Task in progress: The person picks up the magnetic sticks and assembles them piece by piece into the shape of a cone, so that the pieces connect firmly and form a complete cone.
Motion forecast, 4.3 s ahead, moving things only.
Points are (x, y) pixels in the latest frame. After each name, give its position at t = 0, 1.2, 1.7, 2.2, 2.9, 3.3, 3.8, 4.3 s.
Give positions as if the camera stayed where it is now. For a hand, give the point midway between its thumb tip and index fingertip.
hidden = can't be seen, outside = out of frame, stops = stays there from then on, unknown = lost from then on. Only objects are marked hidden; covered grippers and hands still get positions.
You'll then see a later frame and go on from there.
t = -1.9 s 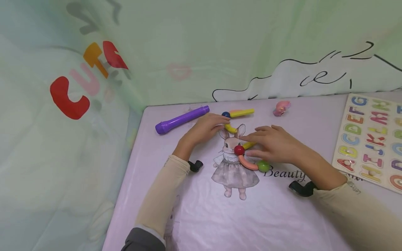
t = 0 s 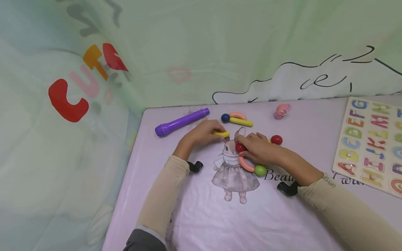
curved yellow magnetic stick: (222, 134) (209, 143) (211, 148) (209, 150) (207, 157) (205, 158) stops
red magnetic ball: (240, 147) (245, 142) (240, 142) (232, 141) (217, 147) stops
left hand: (235, 136) (220, 144) (220, 146) (217, 149) (215, 154) stops
right hand: (246, 149) (252, 143) (246, 144) (238, 142) (223, 146) stops

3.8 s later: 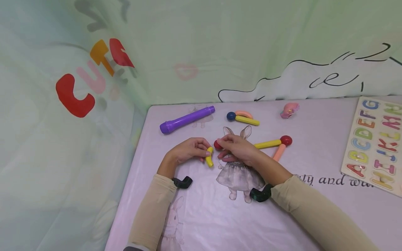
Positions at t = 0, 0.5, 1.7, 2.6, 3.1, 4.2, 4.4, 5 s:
red magnetic ball: (218, 145) (219, 145) (214, 146) (211, 148) stops
right hand: (226, 143) (227, 143) (225, 145) (233, 141) (243, 132) (262, 148) (263, 152) (264, 162)

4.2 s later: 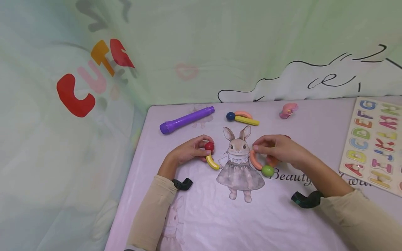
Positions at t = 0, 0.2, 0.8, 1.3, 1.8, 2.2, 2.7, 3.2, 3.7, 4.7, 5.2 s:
curved pink magnetic stick: (254, 161) (254, 161) (253, 159) (253, 158) (252, 157) (252, 155) (253, 152) (253, 152) (245, 150) (234, 151) (227, 152)
right hand: (262, 148) (262, 152) (263, 161) (263, 161) (261, 160) (262, 159) (263, 157) (263, 156) (255, 155) (244, 155) (238, 156)

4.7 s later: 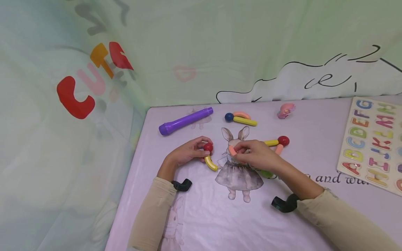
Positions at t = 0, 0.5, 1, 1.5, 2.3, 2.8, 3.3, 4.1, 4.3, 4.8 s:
curved pink magnetic stick: (232, 151) (226, 152) (222, 151) (219, 151) (222, 147) stops
right hand: (243, 156) (236, 157) (232, 154) (230, 152) (233, 145) stops

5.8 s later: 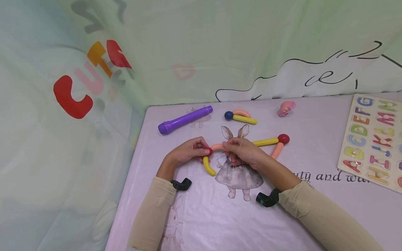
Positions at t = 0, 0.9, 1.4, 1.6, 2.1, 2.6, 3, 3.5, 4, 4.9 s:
curved yellow magnetic stick: (208, 167) (210, 170) (210, 170) (210, 170) (209, 170) (209, 170) (209, 170) (214, 175) stops
red magnetic ball: (208, 151) (206, 156) (206, 156) (205, 156) (205, 155) (205, 155) (205, 156) (206, 162) stops
right hand: (232, 147) (232, 148) (232, 149) (232, 149) (232, 149) (233, 149) (233, 148) (234, 148) (236, 148) (286, 130)

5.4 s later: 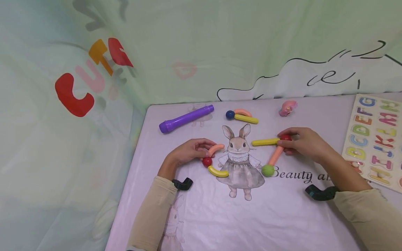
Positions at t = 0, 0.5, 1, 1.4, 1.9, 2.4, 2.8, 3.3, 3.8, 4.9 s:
red magnetic ball: (286, 139) (291, 137) (298, 134) (300, 130) (297, 132) (275, 133) (258, 137) (244, 140) (236, 145) (229, 147)
straight yellow magnetic stick: (266, 142) (272, 137) stops
right hand: (286, 140) (290, 138) (292, 135) (296, 129) (294, 133) (275, 133) (258, 139) (248, 141) (241, 146) (236, 147)

